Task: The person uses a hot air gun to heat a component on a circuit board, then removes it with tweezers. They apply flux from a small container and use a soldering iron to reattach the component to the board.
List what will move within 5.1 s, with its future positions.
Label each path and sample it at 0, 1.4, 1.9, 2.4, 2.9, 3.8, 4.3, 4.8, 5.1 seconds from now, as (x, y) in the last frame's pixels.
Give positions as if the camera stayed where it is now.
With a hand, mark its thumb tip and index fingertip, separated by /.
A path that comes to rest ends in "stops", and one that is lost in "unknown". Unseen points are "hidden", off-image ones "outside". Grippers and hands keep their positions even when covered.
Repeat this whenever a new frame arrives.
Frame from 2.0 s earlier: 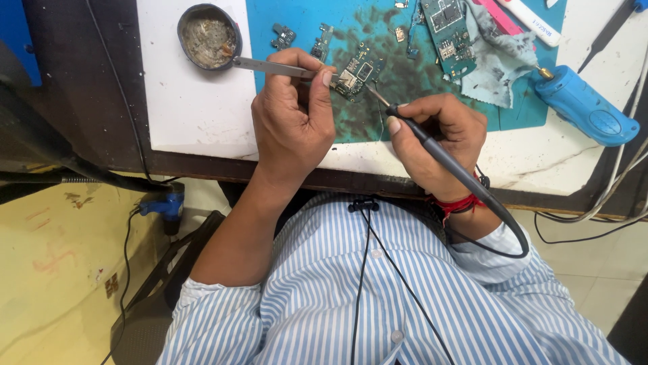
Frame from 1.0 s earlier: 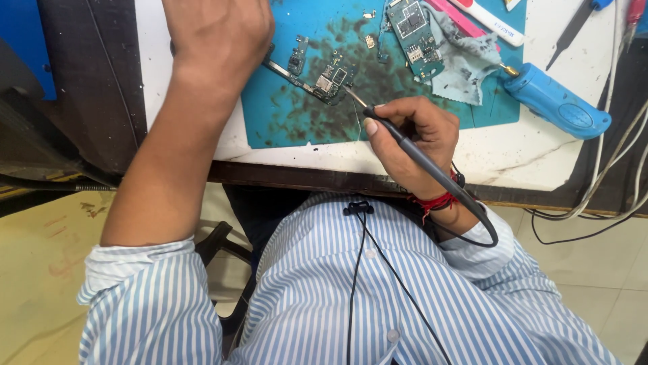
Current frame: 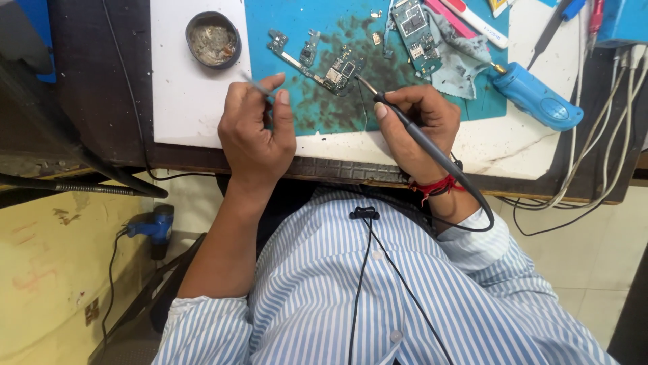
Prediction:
soldering iron: (417, 135) (363, 82) (407, 93) (408, 97) (406, 100) stops
metal tweezers: (263, 91) (256, 114) (265, 92) (257, 76) (272, 82) (276, 82) stops
L-shaped phone circuit board: (337, 73) (318, 50) (324, 44) stops
left hand: (283, 91)/(281, 76) (279, 92)/(265, 76) (285, 93)/(281, 82) (297, 63)/(293, 52) (308, 69)/(304, 57) (313, 67)/(307, 55) stops
right hand: (383, 106)/(391, 99) (329, 72)/(339, 25) (372, 79)/(381, 45) (370, 79)/(375, 61) (362, 90)/(375, 78) stops

